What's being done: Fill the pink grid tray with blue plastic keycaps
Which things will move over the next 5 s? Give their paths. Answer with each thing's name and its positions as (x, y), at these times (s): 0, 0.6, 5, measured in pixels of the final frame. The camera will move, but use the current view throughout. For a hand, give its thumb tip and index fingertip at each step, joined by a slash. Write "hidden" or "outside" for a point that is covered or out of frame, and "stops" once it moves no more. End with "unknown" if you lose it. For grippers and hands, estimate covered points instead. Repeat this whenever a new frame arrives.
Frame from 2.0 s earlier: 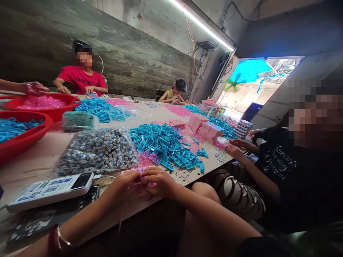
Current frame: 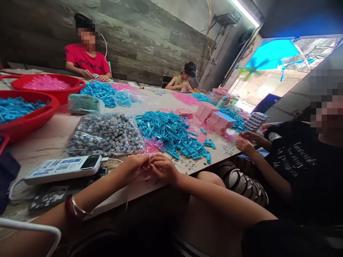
right hand: (150, 166)/(148, 172) (149, 167)/(149, 173) (148, 168)/(152, 161)

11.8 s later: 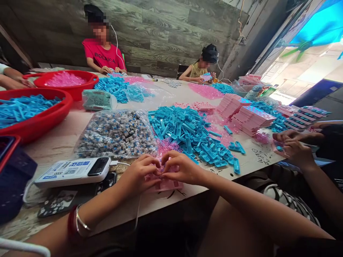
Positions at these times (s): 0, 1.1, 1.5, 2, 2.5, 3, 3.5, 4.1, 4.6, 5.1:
left hand: (161, 178)/(159, 177) (159, 194)/(160, 161) (158, 194)/(160, 160) (158, 195)/(160, 161) (164, 182)/(159, 162) (162, 181)/(159, 161) (161, 181)/(158, 161) (157, 185)/(159, 161) (156, 183)/(160, 164) (160, 179)/(160, 166)
right hand: (162, 177)/(163, 176) (160, 180)/(166, 170) (162, 179)/(168, 168) (162, 175)/(168, 166) (159, 178)/(167, 168) (159, 177)/(167, 170) (159, 178)/(167, 172) (159, 178)/(165, 171) (162, 179)/(159, 178) (160, 181)/(160, 182)

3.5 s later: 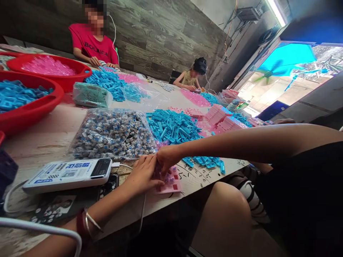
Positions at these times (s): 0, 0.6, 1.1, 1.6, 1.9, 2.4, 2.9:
left hand: (163, 182)/(159, 163) (159, 186)/(160, 163) (159, 184)/(162, 166) (163, 180)/(162, 168) (161, 182)/(162, 172) (161, 184)/(161, 173) (160, 183)/(161, 175)
right hand: (161, 179)/(167, 173) (161, 180)/(166, 173) (166, 180)/(163, 179) (165, 182)/(165, 183) (162, 180)/(162, 179) (163, 185)/(165, 175) (163, 182)/(166, 174)

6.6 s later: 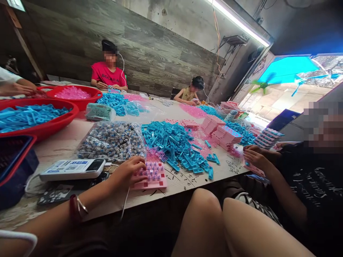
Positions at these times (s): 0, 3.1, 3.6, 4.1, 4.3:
right hand: (250, 157)/(245, 164) (197, 138)/(199, 135) (201, 137)/(201, 137) unknown

